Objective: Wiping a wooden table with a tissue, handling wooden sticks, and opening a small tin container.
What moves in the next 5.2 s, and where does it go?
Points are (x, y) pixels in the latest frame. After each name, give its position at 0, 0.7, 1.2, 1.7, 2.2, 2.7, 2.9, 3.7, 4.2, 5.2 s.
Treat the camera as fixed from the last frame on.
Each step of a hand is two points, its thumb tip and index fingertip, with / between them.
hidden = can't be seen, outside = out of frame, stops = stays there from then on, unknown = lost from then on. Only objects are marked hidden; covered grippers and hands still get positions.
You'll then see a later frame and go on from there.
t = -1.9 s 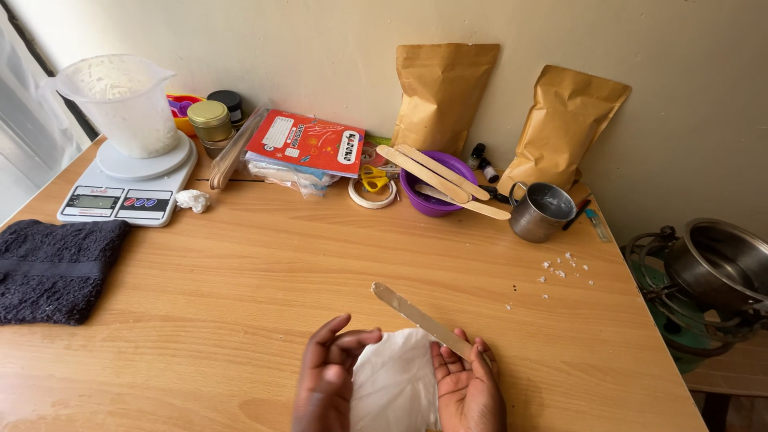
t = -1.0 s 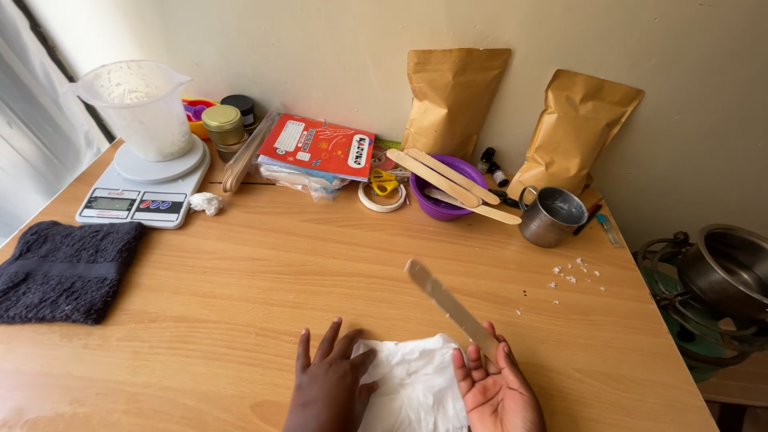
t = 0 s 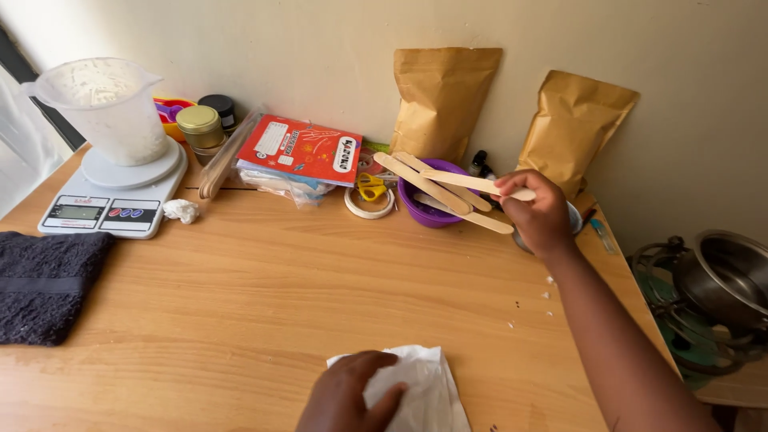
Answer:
white tissue: (414, 386) (406, 394) (432, 393) (593, 336) (622, 277) (553, 274) (546, 279) (500, 269) (479, 240) (481, 319)
flat wooden stick: (478, 184) (442, 181) stops
left hand: (404, 386)/(397, 354) (384, 402)/(395, 371) (396, 410)/(399, 392) (451, 413)/(448, 364) (416, 379)/(417, 360) (419, 381)/(420, 365) (419, 382)/(421, 366) (409, 378)/(411, 362) stops
right hand: (502, 198)/(503, 198) (431, 386)/(423, 380) (451, 407)/(456, 372) (605, 345)/(601, 326) (623, 292)/(621, 275) (567, 291)/(552, 269) (559, 292)/(544, 272) (521, 267)/(502, 255) (493, 238)/(492, 245) (511, 338)/(476, 320)

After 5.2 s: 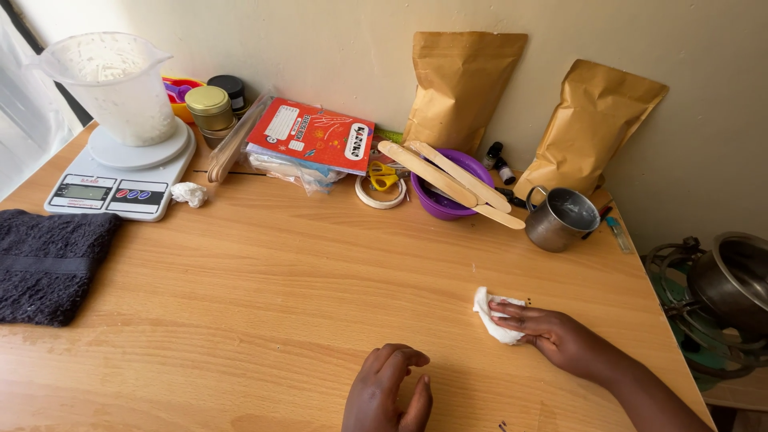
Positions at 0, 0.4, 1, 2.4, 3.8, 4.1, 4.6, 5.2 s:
white tissue: (494, 317) (490, 289) (542, 264) (585, 304) (547, 260) (478, 233) (460, 282) (507, 348)
right hand: (524, 337)/(490, 318) (511, 301)/(488, 282) (548, 270)/(553, 259) (584, 302)/(580, 291) (551, 275)/(545, 270) (484, 246)/(480, 241) (486, 281)/(458, 271) (509, 365)/(505, 347)

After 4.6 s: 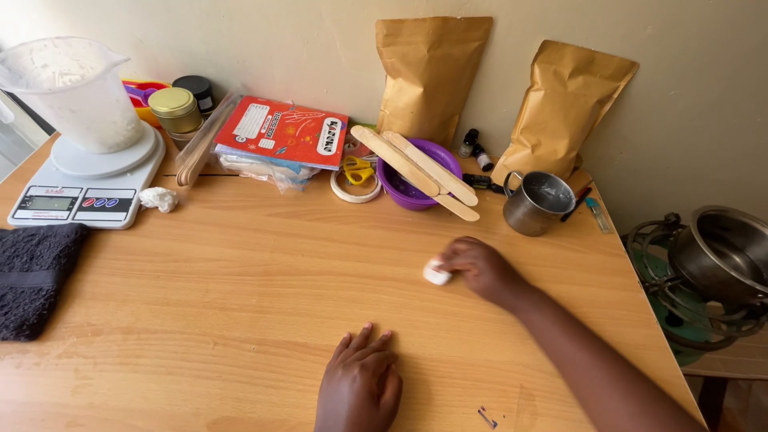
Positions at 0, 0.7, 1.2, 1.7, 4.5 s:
white tissue: (437, 272) (486, 336) (474, 273) (285, 238) (205, 241)
right hand: (463, 270)/(434, 262) (487, 353)/(484, 335) (477, 291)/(474, 279) (295, 254)/(285, 249) (226, 249)/(209, 245)

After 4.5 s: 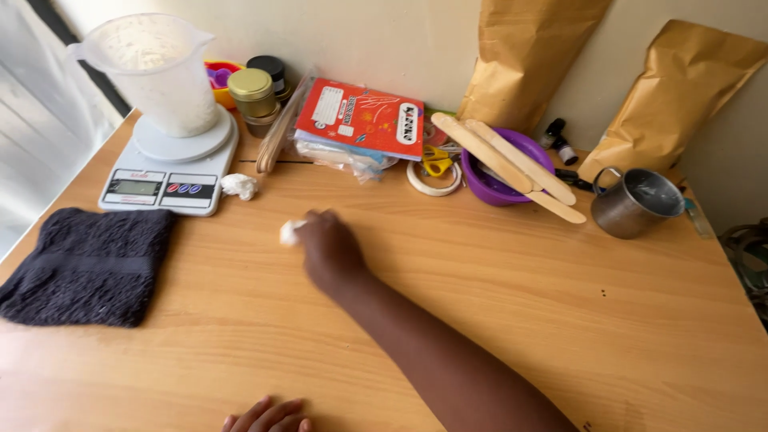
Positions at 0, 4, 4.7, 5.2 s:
white tissue: (292, 233) (543, 411) (468, 390) (303, 234)
left hand: (299, 416)/(305, 418) outside/(466, 406) (470, 412)/(465, 366) (295, 283)/(256, 236)
right hand: (313, 242)/(295, 237) (564, 416)/(535, 394) (480, 402)/(459, 358) (305, 244)/(301, 222)

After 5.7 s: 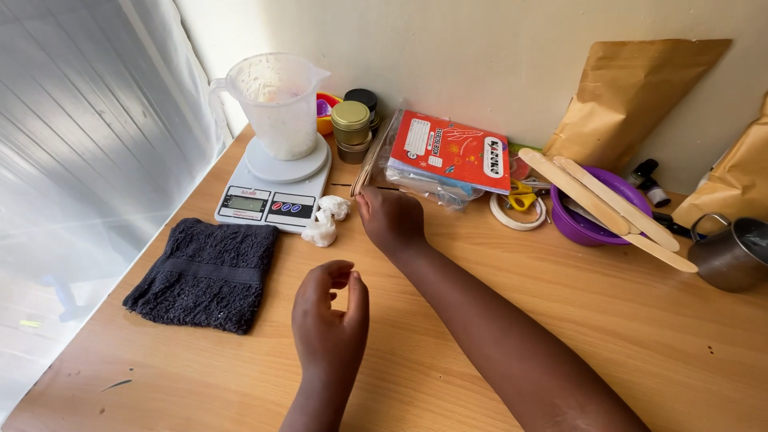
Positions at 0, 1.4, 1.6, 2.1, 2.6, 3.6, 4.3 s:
flat wooden stick: (376, 156) (369, 158) (372, 170) (505, 340) outside outside outside
left hand: (352, 278)/(353, 269) (359, 279)/(360, 274) (362, 281)/(364, 275) (426, 345)/(444, 315) (684, 424)/(659, 380) (562, 392)/(561, 365) (563, 393)/(562, 367)
right hand: (361, 199)/(368, 206) (363, 202)/(362, 200) (368, 217)/(367, 204) (591, 358)/(594, 354) outside outside outside

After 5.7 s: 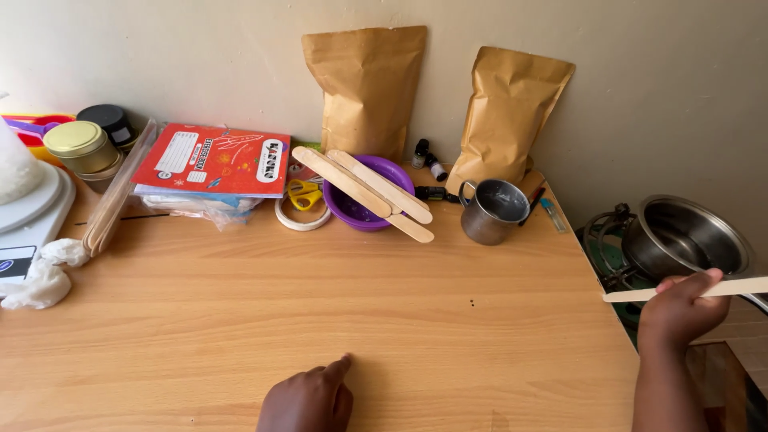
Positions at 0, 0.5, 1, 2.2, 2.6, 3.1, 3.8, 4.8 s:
flat wooden stick: (694, 289) (585, 273) (539, 305) (473, 255) (451, 264) (573, 245) (570, 256) (559, 297)
right hand: (715, 276)/(669, 292) (602, 251)/(577, 264) (541, 284)/(526, 305) (477, 234)/(455, 262) (451, 245)/(438, 267) (591, 224)/(564, 239) (579, 239)/(555, 259) (562, 277)/(544, 298)

